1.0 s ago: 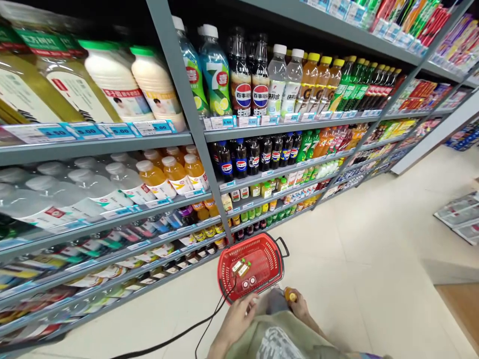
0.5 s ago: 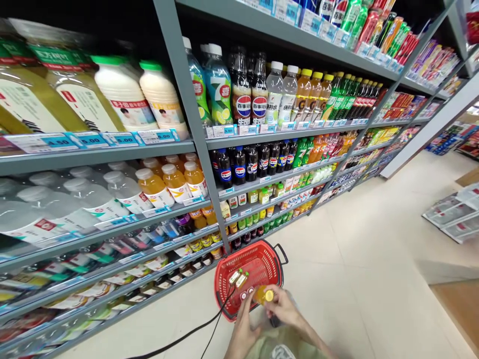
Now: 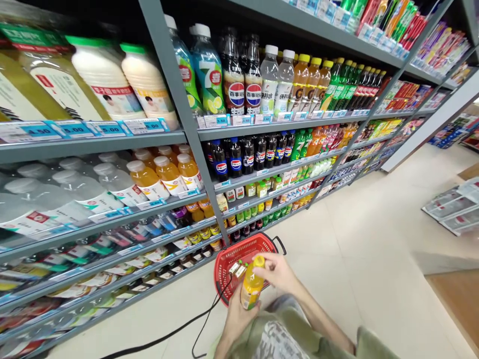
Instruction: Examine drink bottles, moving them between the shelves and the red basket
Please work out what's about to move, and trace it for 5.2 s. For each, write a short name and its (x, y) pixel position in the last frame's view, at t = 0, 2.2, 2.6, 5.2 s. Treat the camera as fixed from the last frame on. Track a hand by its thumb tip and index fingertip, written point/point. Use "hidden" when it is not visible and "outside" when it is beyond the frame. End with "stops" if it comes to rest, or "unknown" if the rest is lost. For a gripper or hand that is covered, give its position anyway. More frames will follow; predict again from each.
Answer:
orange Qoo juice bottle with yellow cap: (252, 283) (357, 262) (367, 254) (389, 252)
right hand: (252, 270)/(251, 263) (358, 231)/(347, 234) (368, 228)/(357, 233) (390, 229)/(376, 230)

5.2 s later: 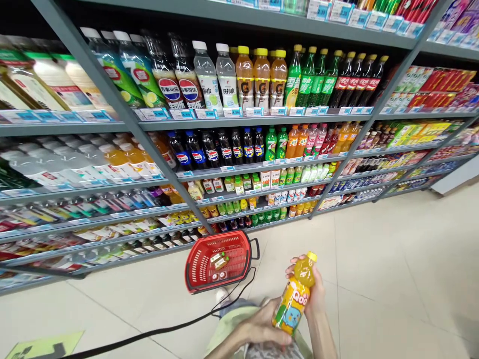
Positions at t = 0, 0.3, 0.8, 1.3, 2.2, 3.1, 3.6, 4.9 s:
orange Qoo juice bottle with yellow cap: (296, 293) (299, 269) (289, 242) (293, 276) (319, 272) (320, 277) (314, 269) (287, 229)
left hand: (292, 349)/(300, 317) (299, 311)/(307, 289) (299, 282)/(301, 270) (294, 321)/(300, 294) (307, 300)/(308, 292) (292, 278)/(296, 271) (296, 294)/(295, 267) (266, 218)/(263, 218)
right hand: (311, 265)/(301, 261) (307, 267)/(293, 258) (300, 276)/(299, 252) (302, 257)/(288, 247) (344, 259)/(330, 245) (348, 264)/(332, 249) (341, 258)/(325, 248) (283, 230)/(293, 225)

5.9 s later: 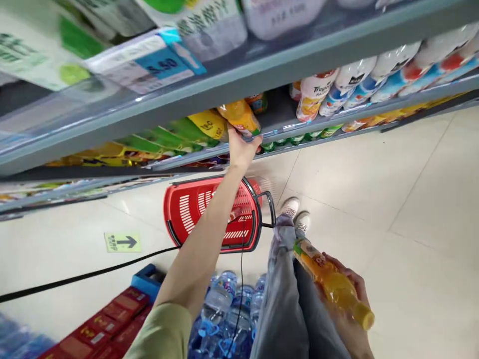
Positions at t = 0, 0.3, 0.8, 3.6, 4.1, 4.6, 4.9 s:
orange Qoo juice bottle with yellow cap: (332, 282) (318, 276) (325, 269) (276, 104) stops
orange Qoo juice bottle with yellow cap: (239, 117) (233, 113) (234, 117) (250, 111) stops
left hand: (264, 135)/(240, 112) (262, 127)/(240, 111) (259, 123)/(244, 118) (265, 127)/(238, 104) (262, 121)/(226, 94) (263, 121)/(224, 94) (266, 119)/(231, 97)
right hand: (321, 287)/(342, 275) (307, 284)/(324, 269) (313, 275)/(331, 258) (275, 121)/(281, 77) (277, 122)/(282, 77) stops

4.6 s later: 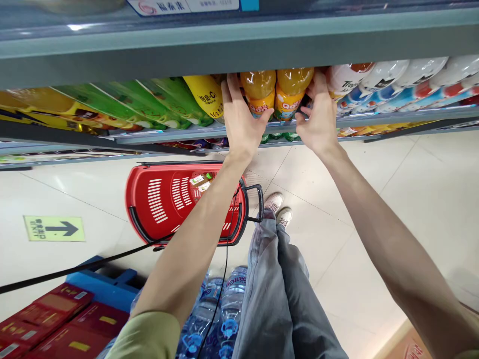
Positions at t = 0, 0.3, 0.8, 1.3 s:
left hand: (270, 106)/(230, 61) (274, 105)/(237, 69) (289, 250)/(288, 226) (275, 306)/(276, 293)
right hand: (287, 112)/(302, 60) (286, 115)/(303, 57) (291, 227)/(292, 205) unknown

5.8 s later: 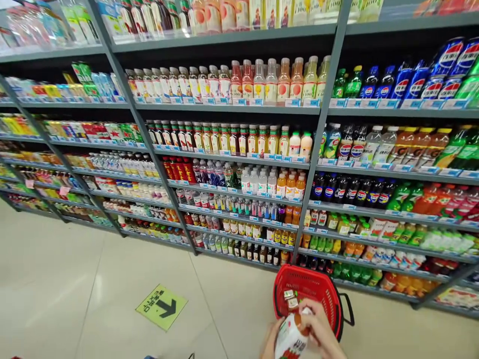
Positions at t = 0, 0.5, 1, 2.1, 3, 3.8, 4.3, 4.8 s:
carrot juice bottle with white label: (293, 336) (305, 322) (314, 339) (318, 343) (325, 343) (327, 348) (319, 351) (314, 350)
left hand: outside/(290, 320) outside/(296, 308) outside/(302, 325) outside/(305, 329) outside outside outside outside/(305, 347)
right hand: (300, 322)/(300, 317) (313, 286)/(302, 292) (319, 296)/(308, 306) (323, 300)/(314, 309) (327, 298)/(319, 308) (330, 301)/(323, 311) (319, 305)/(313, 314) (312, 309)/(308, 313)

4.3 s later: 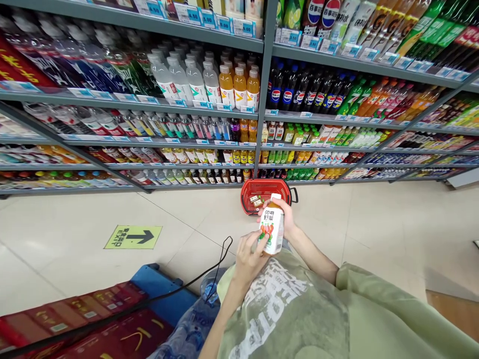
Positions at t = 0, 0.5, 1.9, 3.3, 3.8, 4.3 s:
left hand: (270, 245)/(269, 235) (271, 244)/(259, 227) (271, 246)/(259, 232) (273, 247)/(257, 228) (274, 246)/(258, 228) (274, 247)/(261, 233)
right hand: (271, 199)/(266, 206) (265, 203)/(262, 207) (260, 203)/(260, 207) stops

